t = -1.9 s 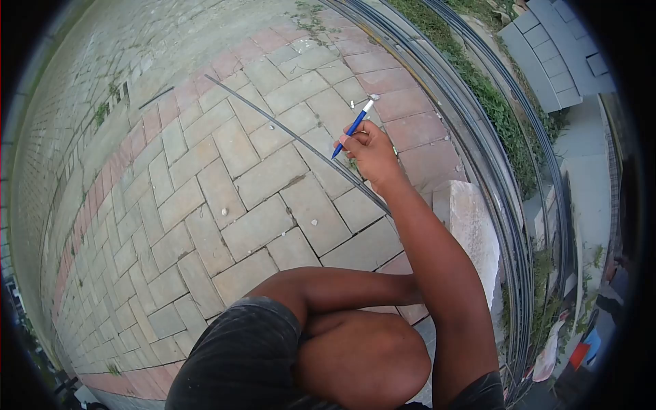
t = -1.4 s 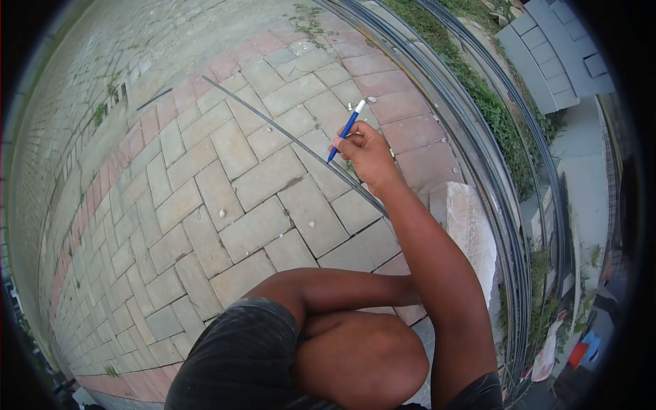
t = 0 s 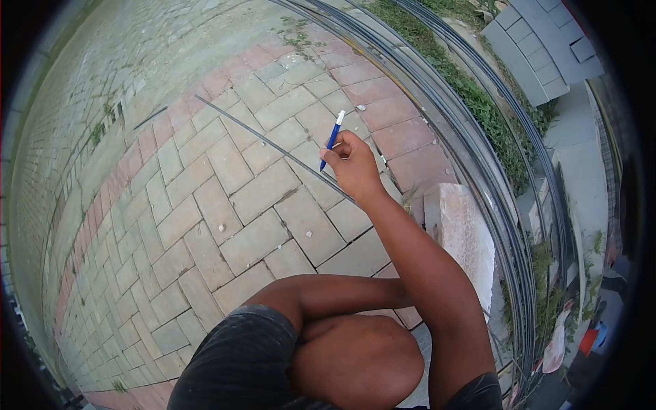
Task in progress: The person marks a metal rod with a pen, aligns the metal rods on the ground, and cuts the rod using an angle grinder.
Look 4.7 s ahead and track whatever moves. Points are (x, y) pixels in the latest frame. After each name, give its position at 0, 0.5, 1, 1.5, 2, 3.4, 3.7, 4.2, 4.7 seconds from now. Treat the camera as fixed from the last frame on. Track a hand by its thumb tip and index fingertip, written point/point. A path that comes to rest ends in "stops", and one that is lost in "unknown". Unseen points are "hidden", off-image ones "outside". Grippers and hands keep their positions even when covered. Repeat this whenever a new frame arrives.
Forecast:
blue pen with white cap: (332, 139) (331, 141) (329, 142) (532, 247) outside outside outside outside outside
bunch of short metal rods: (353, 199) (350, 198) (392, 227) (440, 262) (515, 266) (456, 390) (449, 391) stops
left hand: (443, 287)/(443, 289) (440, 279)/(439, 273) (440, 283)/(439, 274) (451, 276)/(454, 274) (528, 300)/(531, 298) (465, 399)/(466, 399) (459, 402)/(463, 401) (456, 390)/(458, 389) (454, 392)/(457, 390)
right hand: (322, 153)/(328, 147) (322, 154)/(329, 149) (319, 155)/(327, 152) (512, 249)/(518, 251) outside outside outside outside outside

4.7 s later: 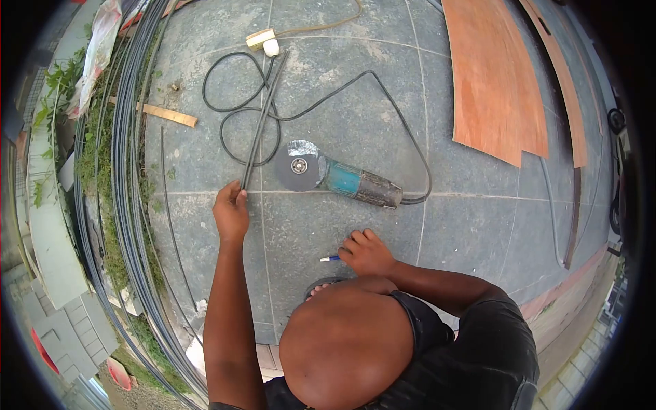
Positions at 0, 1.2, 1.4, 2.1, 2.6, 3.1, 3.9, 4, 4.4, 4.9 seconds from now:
blue pen with white cap: (339, 257) (489, 101) stops
bunch of short metal rods: (258, 138) (262, 142) (254, 169) stops
long thin metal rod: (145, 195) (145, 195) (145, 195) (145, 195) (178, 324) (168, 318) (158, 300) (163, 308) (179, 327) (180, 342)
teal angle grinder: (341, 178) (341, 178) (341, 178) (334, 179) (335, 179) (318, 190) stops
left hand: (242, 192)/(237, 182) (239, 222)/(234, 213) (250, 232)/(235, 219) (188, 327)/(173, 331) (203, 332)/(197, 329) (194, 333)/(193, 333) (231, 392)/(232, 392) (232, 393)/(233, 392) (227, 383)/(218, 385) (200, 346)/(191, 346)
right hand: (348, 261)/(347, 253) (473, 114)/(482, 99) (414, 128)/(422, 110) (337, 203)/(341, 164) (341, 202)/(342, 163) (192, 230)/(177, 201) (165, 285)/(167, 286) (169, 296)/(172, 297) (187, 330)/(187, 328) (191, 329)/(184, 328)

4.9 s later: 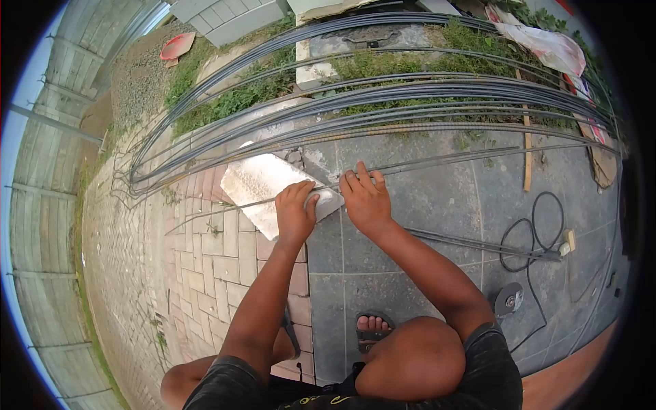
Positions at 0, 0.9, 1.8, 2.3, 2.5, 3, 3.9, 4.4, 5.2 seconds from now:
long thin metal rod: (338, 182) (345, 185) (369, 172) stops
teal angle grinder: (500, 316) (496, 321) (481, 301) (424, 247) (436, 256) (443, 271) (434, 262) (429, 259) (424, 238)
left hand: (317, 197)/(313, 183) (323, 194)/(322, 188) (466, 321)/(463, 303) (441, 270)/(439, 259) (440, 275)/(432, 258) (437, 270)/(441, 264) (422, 261)/(421, 250) (415, 259)/(415, 231) (413, 266)/(420, 251)
right hand: (348, 192)/(346, 181) (485, 312)/(509, 309) (465, 323)/(490, 294) (420, 306)/(448, 266) (419, 309)/(431, 279) (423, 326)/(427, 299) (416, 314)/(422, 289) (413, 310)/(426, 275) (395, 277)/(410, 255)

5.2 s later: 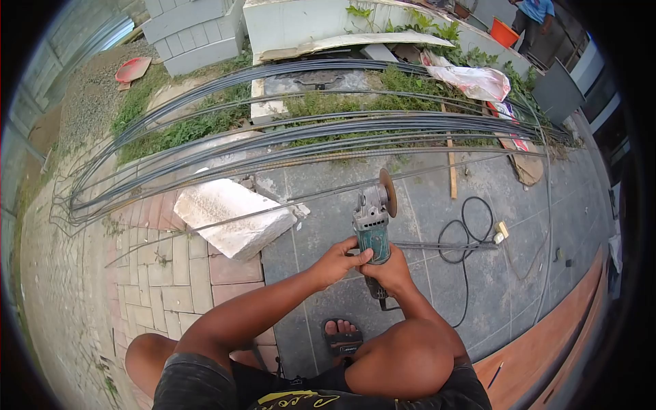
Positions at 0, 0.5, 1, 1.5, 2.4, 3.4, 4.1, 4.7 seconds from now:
teal angle grinder: (373, 238) (353, 220) (344, 209) stops
left hand: (372, 252)/(374, 245) (268, 218)/(267, 208) (290, 206)/(290, 205) (293, 205)/(297, 207) (296, 203)/(292, 212) stops
right hand: (357, 268)/(365, 251) (333, 250)/(348, 238) (327, 237)/(347, 224) (330, 229)/(352, 218) (330, 232)/(353, 219) stops

